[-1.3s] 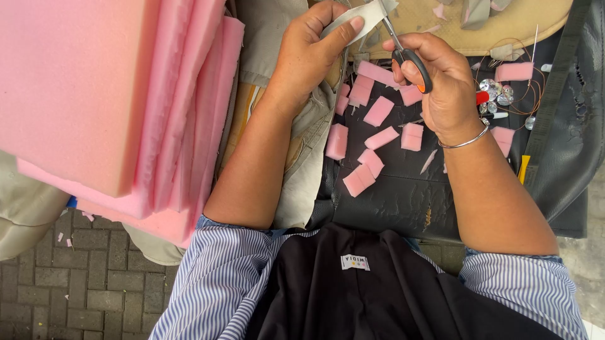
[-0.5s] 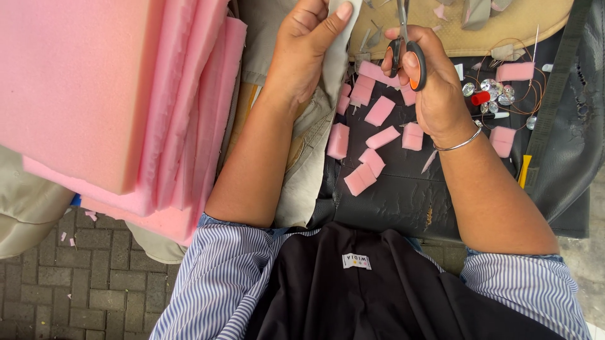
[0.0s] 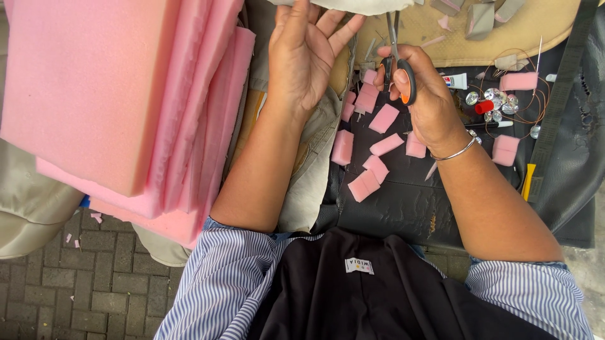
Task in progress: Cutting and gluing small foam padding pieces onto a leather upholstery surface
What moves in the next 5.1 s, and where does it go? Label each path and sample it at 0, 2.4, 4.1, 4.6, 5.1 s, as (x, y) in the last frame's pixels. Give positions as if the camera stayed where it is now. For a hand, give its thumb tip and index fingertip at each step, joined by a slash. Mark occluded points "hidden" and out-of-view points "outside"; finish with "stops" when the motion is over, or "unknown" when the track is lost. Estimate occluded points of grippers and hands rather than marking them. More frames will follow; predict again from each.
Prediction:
scissors with black and orange handles: (395, 59) hidden hidden (431, 49) (431, 49)
grey leather strip: (354, 5) hidden (396, 50) (412, 42) (429, 33)
small pink foam piece: hidden hidden hidden (370, 97) (380, 38)
left hand: outside/(304, 2) (348, 45)/(325, 52) (391, 61)/(398, 53) (368, 108)/(377, 87) (376, 42)/(387, 24)
right hand: (399, 72)/(381, 53) (399, 87)/(411, 69) unknown

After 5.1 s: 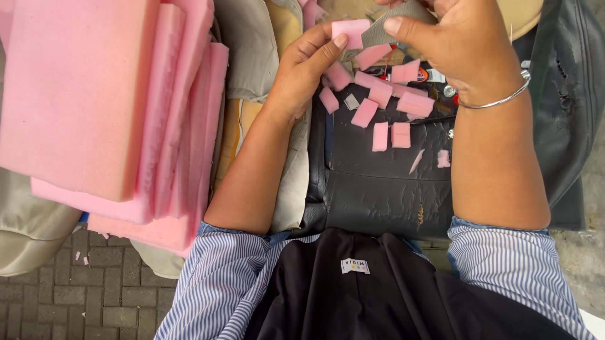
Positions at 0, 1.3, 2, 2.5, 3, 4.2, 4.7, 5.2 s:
scissors with black and orange handles: (383, 38) (383, 38) (383, 38) (383, 38) (383, 38) (340, 66) stops
grey leather strip: (392, 24) (352, 26) (341, 23) (342, 34) (342, 43) (324, 16) (332, 22) (338, 25)
small pink foam piece: (350, 33) (331, 19) (324, 11) (339, 68) (348, 148) stops
left hand: (344, 37)/(354, 19) (333, 33)/(339, 9) (323, 26)/(325, 2) (297, 8)/(308, 34) (336, 34)/(330, 13) (323, 21)/outside (330, 26)/outside (335, 31)/outside
right hand: (385, 22)/outside (358, 19)/(358, 4) (363, 15)/(365, 12) unknown

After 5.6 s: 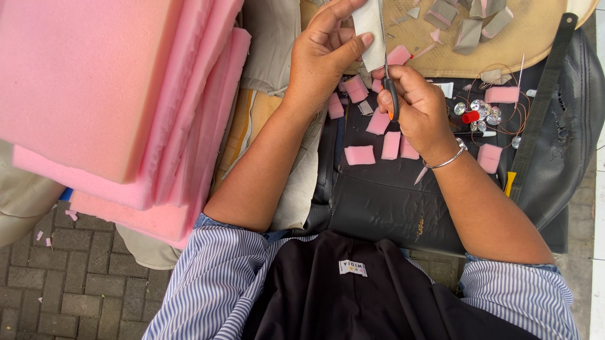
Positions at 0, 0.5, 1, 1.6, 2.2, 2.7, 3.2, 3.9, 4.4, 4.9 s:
scissors with black and orange handles: (388, 76) (392, 75) (394, 75) (412, 74) (416, 73) (423, 74) (435, 70) (441, 62) (451, 67) (470, 76)
grey leather strip: (371, 33) (376, 37) (376, 34) (387, 38) (387, 38) (393, 40) (400, 46) (382, 55) (391, 71) (394, 58)
small pink foam piece: (401, 102) (401, 102) (401, 102) (401, 102) (401, 102) (401, 102) (401, 102) (401, 102) (401, 102) (414, 75)
left hand: (370, 37)/(366, 4) (373, 44)/(370, 7) (375, 47)/(375, 6) (385, 59)/(389, 17) (386, 63)/(390, 14) (389, 71)/(395, 18) (395, 76)/(402, 25) (380, 53)/(384, 30) (390, 58)/(390, 45) (390, 99)/(401, 83)
right hand: (382, 91)/(378, 79) (389, 89)/(380, 81) (388, 87)/(381, 83) (396, 85)/(386, 80) (393, 85)/(389, 80) (395, 84)/(393, 75) (401, 80)/(399, 69) (424, 88)/(445, 46) unknown

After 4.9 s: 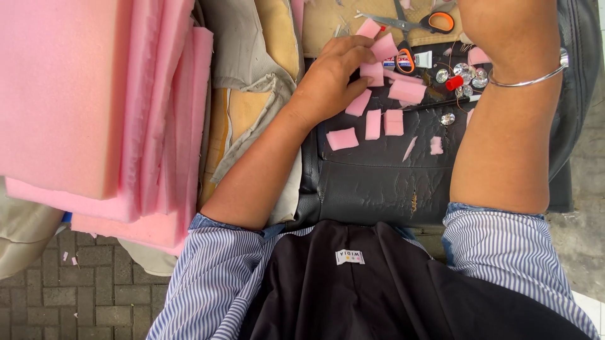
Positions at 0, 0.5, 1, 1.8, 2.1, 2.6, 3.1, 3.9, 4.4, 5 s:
grey leather strip: (354, 34) (357, 20) (348, 27) (350, 17) (340, 27) (350, 16) (349, 16) (337, 30) (318, 23) (315, 16)
small pink foam piece: (383, 48) (339, 5) (345, 13) (330, 2) (333, 6) (330, 1) (329, 2) (320, 31) (316, 25) (314, 24)
left hand: (364, 77)/(372, 59) (334, 27)/outside (342, 29)/(343, 2) (320, 17)/outside (323, 22)/outside (315, 16)/outside (324, 20)/outside outside (329, 27)/(327, 10) (319, 18)/(317, 7)

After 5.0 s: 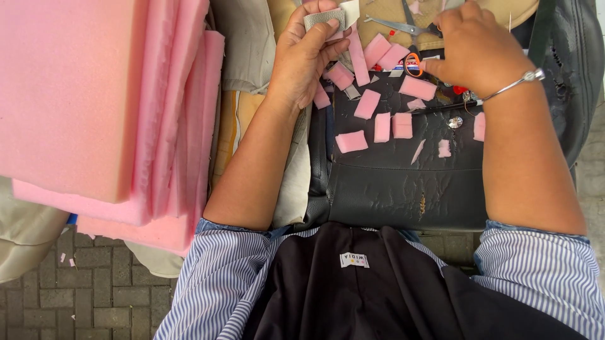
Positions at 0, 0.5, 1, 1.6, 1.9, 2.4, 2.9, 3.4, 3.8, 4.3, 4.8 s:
scissors with black and orange handles: (414, 31) (404, 32) (334, 43) (350, 31) (360, 28) (361, 33) (366, 33) (366, 39) (399, 17) (394, 41) (398, 35)
grey leather strip: (329, 19) (327, 15) (317, 4) (320, 4) (329, 12) (327, 12) (334, 22) (333, 24) (334, 16) (327, 28) (344, 26)
small pink foam piece: (329, 26) (326, 22) (316, 12) (316, 9) (326, 10) (324, 10) (333, 17) (333, 21) (332, 8) (328, 17) (334, 37)
glue tube with red nozzle: (404, 67) (404, 67) (404, 67) (404, 67) (404, 67) (404, 67) (404, 67) (404, 67) (404, 67) (404, 67) (389, 81)
left hand: (333, 21)/(331, 10) (330, 16)/(328, 6) (321, 8)/outside (324, 8)/outside (337, 17)/outside (336, 17)/outside (343, 24)/(342, 4) (344, 27)/(345, 6) (339, 22)/outside (307, 5)/(321, 4) (333, 29)/(330, 7)
right hand: (425, 61)/(441, 22) (419, 52)/(417, 36) (382, 48)/(362, 46) (377, 59)/(353, 43) (367, 59)/(355, 40) (363, 61)/(353, 45) (369, 60)/(356, 49) (365, 61)/(358, 48) (402, 50)/(410, 31) (399, 58)/(399, 36) (424, 62)/(409, 49)

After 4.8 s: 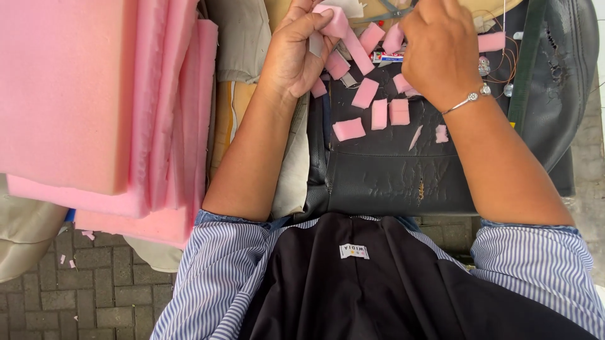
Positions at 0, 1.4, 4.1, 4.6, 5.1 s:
grey leather strip: (340, 9) outside (342, 6) (343, 14) (345, 14)
small pink foam piece: (331, 21) (351, 24) (364, 78) stops
glue tube with red nozzle: (389, 58) outside hidden outside hidden
left hand: (329, 13)/outside (341, 11)/outside (338, 16)/outside (345, 20)/outside (346, 23)/outside
right hand: (421, 46)/(407, 33) outside unknown

